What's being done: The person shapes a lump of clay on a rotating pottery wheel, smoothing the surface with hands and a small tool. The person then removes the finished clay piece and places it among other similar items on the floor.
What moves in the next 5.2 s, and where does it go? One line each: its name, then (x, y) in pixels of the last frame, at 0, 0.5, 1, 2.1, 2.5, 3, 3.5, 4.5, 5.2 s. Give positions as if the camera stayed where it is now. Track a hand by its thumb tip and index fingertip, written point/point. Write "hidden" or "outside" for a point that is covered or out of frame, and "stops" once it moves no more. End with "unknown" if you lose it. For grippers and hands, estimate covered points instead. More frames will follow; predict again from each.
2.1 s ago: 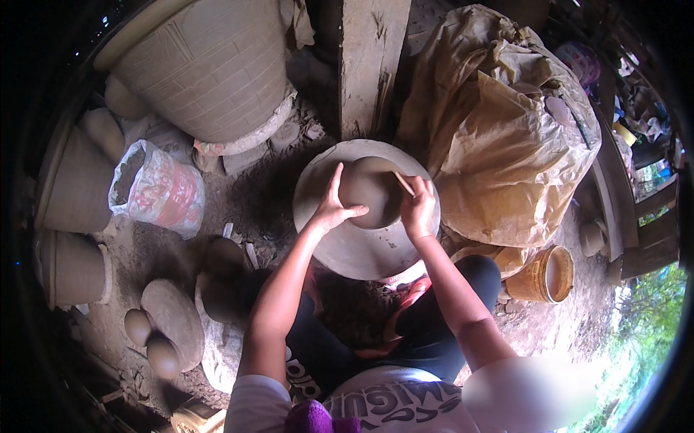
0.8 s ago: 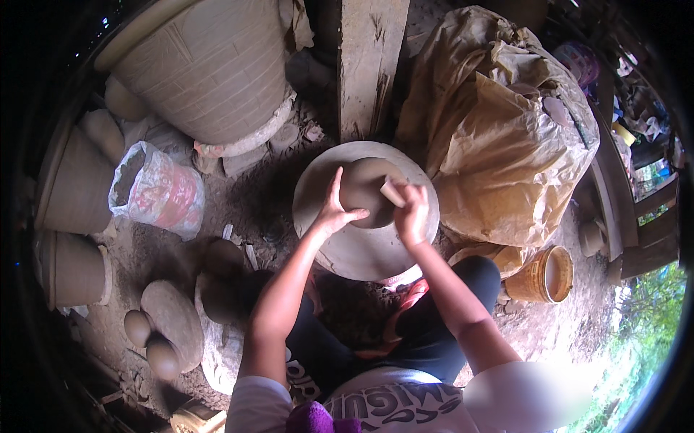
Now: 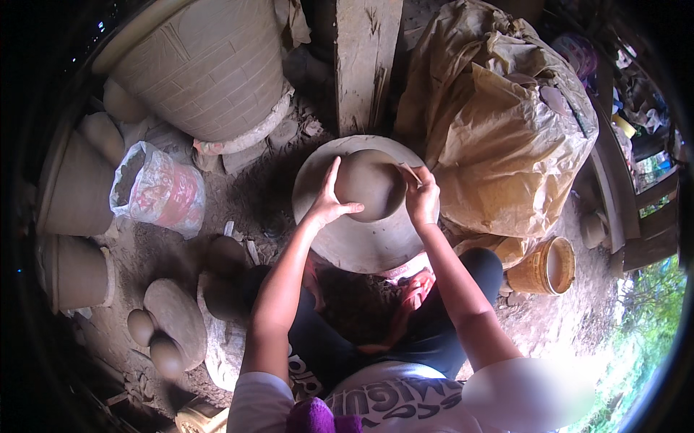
small flat scraper tool: (411, 175) (397, 185) (382, 198) (391, 200) (373, 216) (404, 190) (418, 176) (393, 194) (388, 190)
left hand: (361, 209)/(336, 160) (364, 208)/(338, 160) (367, 208)/(338, 162) (366, 210)/(337, 163) (367, 212)/(335, 163) (365, 211)/(336, 160) (323, 161)/(303, 151) (309, 191)/(278, 190) (355, 256)/(349, 253)
right hand: (404, 191)/(399, 173) (399, 192)/(397, 179) (393, 199)/(386, 185) (393, 208)/(387, 190) (386, 214)/(379, 201) (401, 199)/(395, 185) (412, 180)/(409, 176) (399, 197)/(387, 181) (392, 194)/(384, 179)

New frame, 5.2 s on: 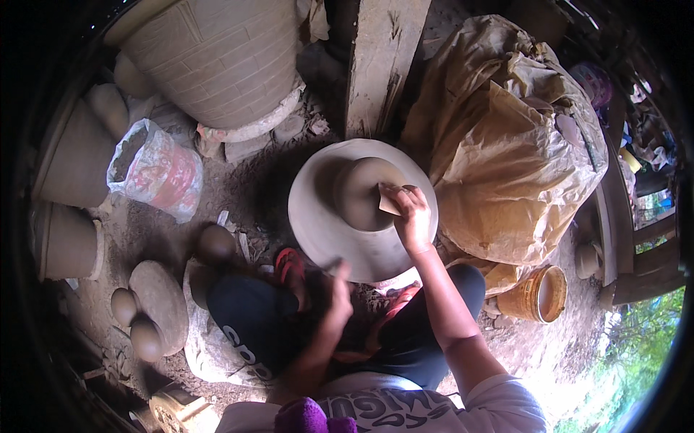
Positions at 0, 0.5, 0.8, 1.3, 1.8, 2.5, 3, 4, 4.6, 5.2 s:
small flat scraper tool: (388, 200) (394, 203) (397, 203) (399, 208) (401, 208) (405, 210) (408, 208) (411, 209) (418, 211) (420, 212)
left hand: (347, 263)/(340, 259) (313, 225)/(305, 231) (353, 266)/(352, 261) (316, 227)/(317, 233) (296, 193)/(279, 196) (306, 222)/(288, 227) (370, 281)/(367, 278) (302, 212)/(287, 213) (342, 253)/(335, 250) (375, 268)/(373, 271)
right hand: (391, 205)/(385, 189) (397, 207)/(391, 192) (399, 206)/(393, 194) (403, 209)/(399, 200) (403, 210)/(400, 201) (402, 209)/(402, 203) (403, 208)/(403, 204) (406, 209)/(405, 204) (409, 209)/(410, 202) (412, 209)/(412, 200)

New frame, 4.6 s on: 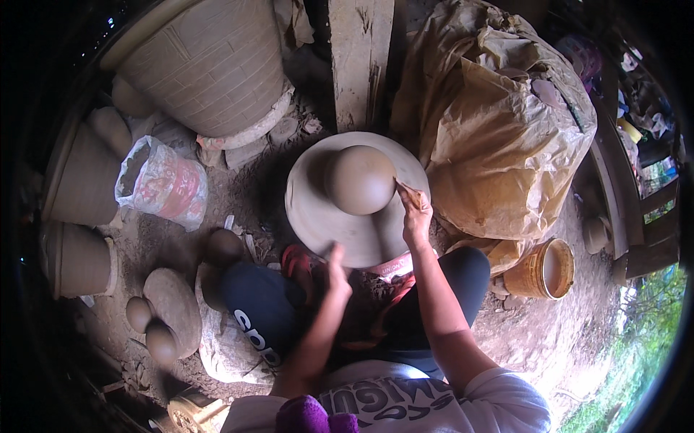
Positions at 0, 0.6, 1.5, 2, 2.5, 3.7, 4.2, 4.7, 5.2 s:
small flat scraper tool: (410, 194) (412, 195) (411, 196) (410, 196) (411, 196) (411, 195) (402, 191) (396, 192) (386, 190)
left hand: (341, 243)/(336, 241) (374, 255)/(374, 258) (298, 198)/(286, 204) (297, 203)/(281, 208) (352, 255)/(352, 254) (314, 225)/(310, 233) (298, 194)/(285, 197) (380, 268)/(378, 268) (295, 183)/(285, 191)
right hand: (401, 193)/(401, 186) (403, 192)/(403, 184) (403, 192)/(408, 182) (400, 193)/(404, 185) (401, 194)/(406, 186) (402, 191)/(402, 184) (398, 192)/(396, 191) (393, 192)/(393, 189) (389, 192)/(384, 183)

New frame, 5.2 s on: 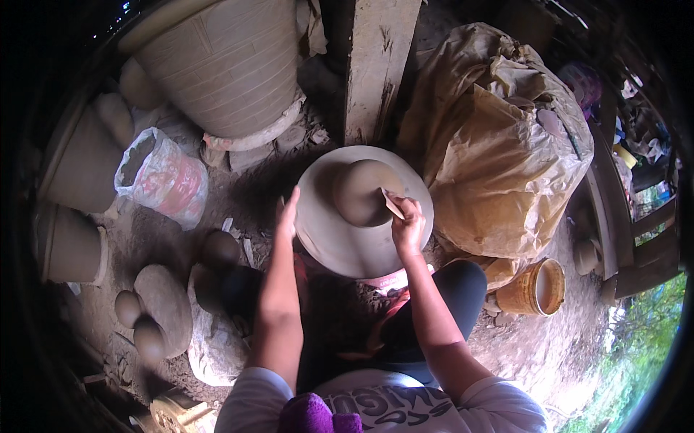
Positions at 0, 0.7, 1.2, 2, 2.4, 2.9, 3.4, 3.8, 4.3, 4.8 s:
small flat scraper tool: (393, 205) (382, 200) (380, 198) (381, 198) (385, 198) (390, 201) (395, 203) (401, 205) (405, 205) (408, 205)
left hand: (301, 192)/(289, 199) (309, 219)/(284, 224) (346, 265)/(337, 266) (319, 236)/(316, 244) (319, 236)/(311, 242) (302, 209)/(281, 217) (296, 206)/(281, 217) (392, 270)/(375, 259) (367, 222)/(326, 186) (308, 200)/(282, 197)
right hand: (395, 207)/(391, 198) (390, 203)/(381, 189) (387, 200)/(378, 187) (388, 201)/(379, 189) (389, 200)/(382, 188) (392, 203)/(385, 191) (396, 205)/(391, 196) (398, 205)/(397, 198) stops

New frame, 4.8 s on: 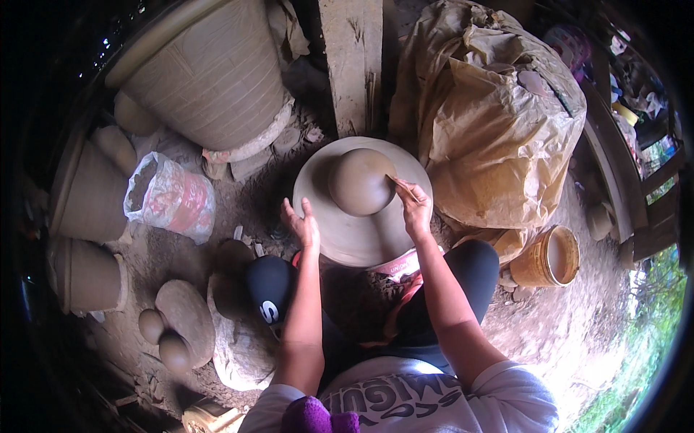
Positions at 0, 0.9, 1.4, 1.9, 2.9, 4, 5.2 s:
round clay pot: (362, 182) (359, 181) (358, 183) (360, 182) (363, 183) (281, 183) (189, 317)
small flat scraper tool: (404, 188) (410, 190) (410, 191) (411, 192) (408, 199) (397, 219) (397, 219)
left hand: (308, 198)/(284, 198) (303, 214)/(291, 216) (303, 218)/(289, 217) (303, 219)/(289, 217) (310, 208)/(297, 201) (236, 226)/(252, 213) (192, 336)/(190, 326)
right hand: (396, 188)/(395, 184) (399, 188)/(400, 182) (402, 188)/(399, 181) (405, 189)/(406, 183) (409, 196)/(424, 180) (336, 177)/(310, 168) (398, 194)/(393, 187)

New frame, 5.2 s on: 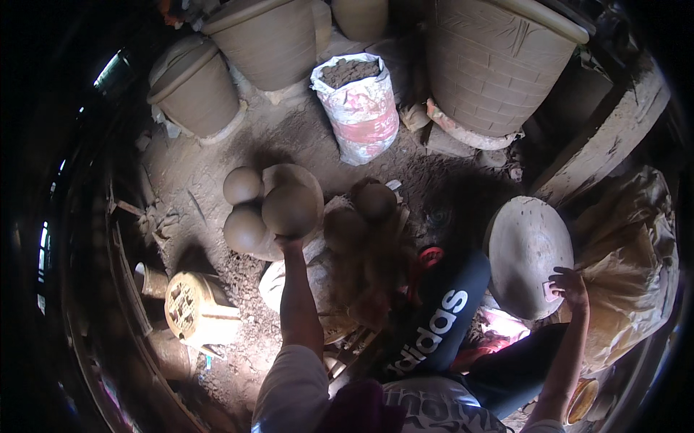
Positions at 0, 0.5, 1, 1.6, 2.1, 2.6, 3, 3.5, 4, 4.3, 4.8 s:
left hand: (273, 226)/(278, 217) (267, 222)/(274, 216) (265, 221)/(274, 218) (261, 218)/(271, 221) (276, 202)/(281, 216) (282, 203)/(280, 220) (360, 299)/(351, 289) (372, 331)/(368, 323) (366, 331)/(362, 326) (370, 336)/(365, 327) (366, 341)/(362, 332)
right hand: (558, 277)/(555, 268) (555, 281)/(553, 275) (551, 279)/(550, 271) (551, 283)/(549, 273) (550, 285)/(546, 274) (550, 281)/(552, 274) (558, 295)/(558, 295) (544, 295)/(546, 293) (543, 296)/(546, 296) (542, 299)/(545, 298) (537, 291)/(541, 290)

